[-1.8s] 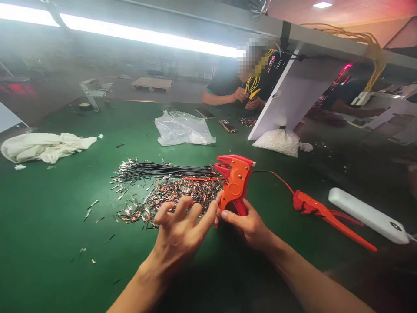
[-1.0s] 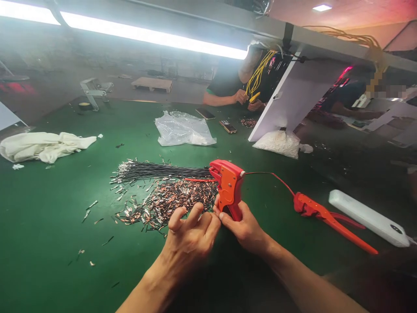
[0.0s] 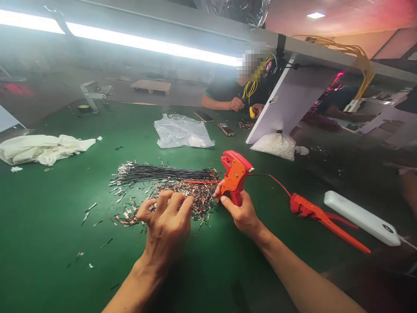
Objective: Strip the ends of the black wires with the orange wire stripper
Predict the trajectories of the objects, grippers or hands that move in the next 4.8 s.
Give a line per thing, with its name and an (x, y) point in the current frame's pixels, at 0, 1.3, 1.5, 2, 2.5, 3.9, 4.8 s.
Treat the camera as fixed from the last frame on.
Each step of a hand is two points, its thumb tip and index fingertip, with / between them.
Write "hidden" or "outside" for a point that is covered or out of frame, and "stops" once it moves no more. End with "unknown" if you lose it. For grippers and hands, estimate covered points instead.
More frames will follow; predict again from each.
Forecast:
orange wire stripper: (235, 177) (229, 189) (234, 191) (238, 183) (224, 193) (221, 204) (230, 196)
short black wire with metal terminal: hidden hidden hidden hidden hidden (148, 232) (188, 222)
left hand: (183, 201)/(193, 204) (199, 210)/(204, 208) (191, 206)/(197, 205) (193, 208)/(198, 205) (198, 209)/(203, 205) (174, 210)/(183, 197) (197, 210)/(204, 201)
right hand: (219, 198)/(218, 192) (227, 218)/(211, 206) (240, 218)/(221, 213) (234, 207)/(222, 198) (226, 220)/(209, 211) (228, 236)/(206, 227) (232, 225)/(208, 205)

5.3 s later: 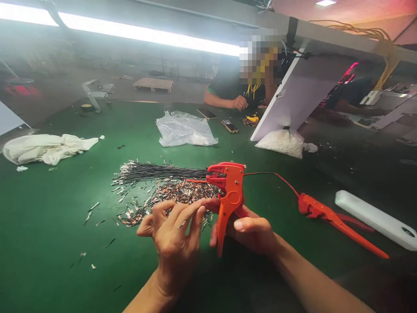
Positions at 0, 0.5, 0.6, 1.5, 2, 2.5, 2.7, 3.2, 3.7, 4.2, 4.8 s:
orange wire stripper: (233, 197) (228, 204) (227, 206) (226, 209) (223, 205) (229, 196) stops
short black wire with metal terminal: (190, 217) (182, 225) (182, 228) (206, 234) (203, 233) (196, 240) (182, 224) (198, 224) hidden hidden hidden
left hand: (198, 210)/(203, 204) (192, 213)/(199, 215) (193, 214)/(201, 215) (207, 219)/(210, 217) (205, 217)/(210, 218) (203, 217)/(209, 225) (197, 213)/(202, 217) (204, 216)/(209, 224) (206, 219)/(208, 238) (208, 215)/(214, 221) (205, 212)/(206, 220)
right hand: (235, 228)/(208, 204) (233, 235)/(209, 223) (233, 235)/(209, 225) (226, 232)/(217, 242) (224, 222)/(221, 238) (229, 207)/(220, 223) (232, 210)/(216, 222) (234, 213)/(211, 212) (232, 215)/(212, 212) stops

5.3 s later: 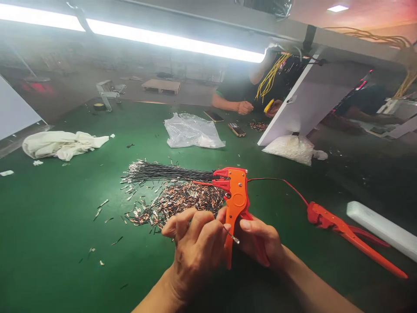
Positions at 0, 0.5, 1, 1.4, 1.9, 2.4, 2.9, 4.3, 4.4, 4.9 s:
short black wire with metal terminal: (227, 231) (240, 243) (244, 251) (226, 227) (202, 200) (189, 194) (199, 200) (209, 208) stops
left hand: (216, 224)/(222, 233) (220, 234)/(229, 233) (224, 243)/(235, 237) (216, 223)/(226, 224) (205, 203)/(203, 204) (192, 194)/(189, 197) (202, 201)/(198, 204) (210, 206)/(203, 204) (210, 206)/(204, 205) (207, 203)/(200, 202)
right hand: (241, 223)/(223, 219) (240, 225)/(221, 220) (241, 223)/(222, 219) (239, 225)/(220, 211) (238, 228)/(217, 216) (240, 228)/(220, 219) (242, 224)/(220, 210) (242, 231)/(219, 211) (242, 232)/(218, 212) (242, 234)/(215, 214)

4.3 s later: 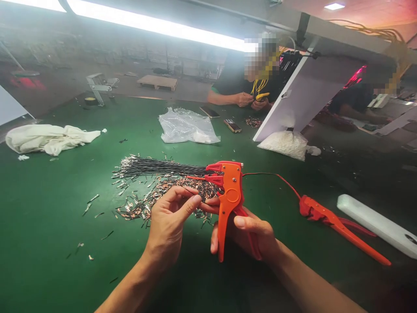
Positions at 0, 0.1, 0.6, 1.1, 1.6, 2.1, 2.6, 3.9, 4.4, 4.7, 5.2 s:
orange wire stripper: (231, 197) (231, 197) (229, 198) (227, 203) (227, 207) (228, 208) (229, 209) (228, 213) (229, 211) (230, 207) (232, 204)
short black wire with metal terminal: (201, 201) (201, 202) (198, 201) (178, 180) (185, 183) (187, 185) (189, 186) (190, 189) (191, 192) (191, 191) (197, 191)
left hand: (201, 198)/(194, 197) (201, 198)/(195, 198) (199, 196)/(192, 195) (178, 181)/(173, 180) (180, 182)/(178, 183) (182, 184)/(181, 183) (182, 185)/(183, 184) (186, 188)/(185, 189) (189, 187)/(187, 189) (190, 187)/(187, 189) (193, 200)/(202, 189)
right hand: (233, 222)/(210, 204) (233, 223)/(210, 205) (232, 226)/(206, 207) (231, 234)/(204, 214) (231, 240)/(203, 219) (233, 240)/(204, 222) (233, 242)/(204, 224) (229, 248)/(210, 233) (226, 244)/(224, 244) (227, 235)/(227, 240) (231, 228)/(229, 238)

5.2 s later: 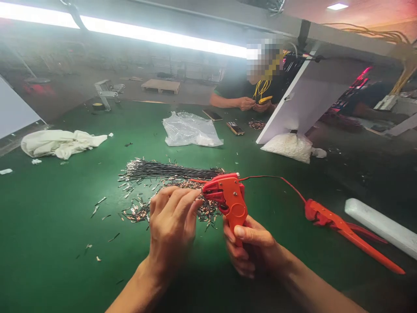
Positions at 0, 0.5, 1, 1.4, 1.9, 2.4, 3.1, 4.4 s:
orange wire stripper: (236, 208) (232, 216) (232, 218) (232, 217) (234, 213) (232, 218) (210, 253) (214, 253)
short black wire with metal terminal: (201, 195) hidden hidden hidden (197, 199) hidden hidden (219, 217)
left hand: (196, 204)/(205, 193) (189, 203)/(204, 199) (190, 202)/(202, 201) (189, 203)/(202, 204) (191, 201)/(198, 199) (188, 198)/(195, 200) (187, 197)/(195, 197) (209, 219)/(214, 219)
right hand: (234, 232)/(233, 242) (236, 244)/(225, 250) (233, 243)/(221, 251) (232, 246)/(225, 251) (233, 241)/(232, 246) (238, 243)/(221, 248) (224, 254)/(219, 243) (223, 222)/(219, 227)

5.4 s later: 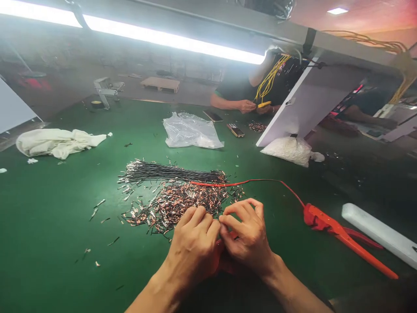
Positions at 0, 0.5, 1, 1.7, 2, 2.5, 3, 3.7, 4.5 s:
orange wire stripper: (220, 252) (220, 252) (220, 252) (220, 252) (220, 252) (220, 252) (220, 252) (221, 211) (236, 202)
short black wire with metal terminal: (219, 222) hidden hidden (217, 209) (210, 206) (180, 201) (180, 199) (160, 184) (192, 224)
left hand: (219, 232)/(217, 238) (210, 230)/(216, 239) (214, 228)/(221, 229) (211, 221)/(218, 214) (205, 212)/(207, 205) (190, 206)/(184, 202) (187, 203)/(181, 207) (162, 185)/(167, 185) (194, 218)/(204, 214)
right hand: (224, 222)/(219, 227) (239, 207)/(234, 212) (232, 205)/(227, 206) (232, 206)/(228, 208) (235, 207)/(230, 210) (238, 207)/(232, 210) (234, 301)/(219, 242) (235, 240)/(223, 235) (240, 243)/(213, 210)

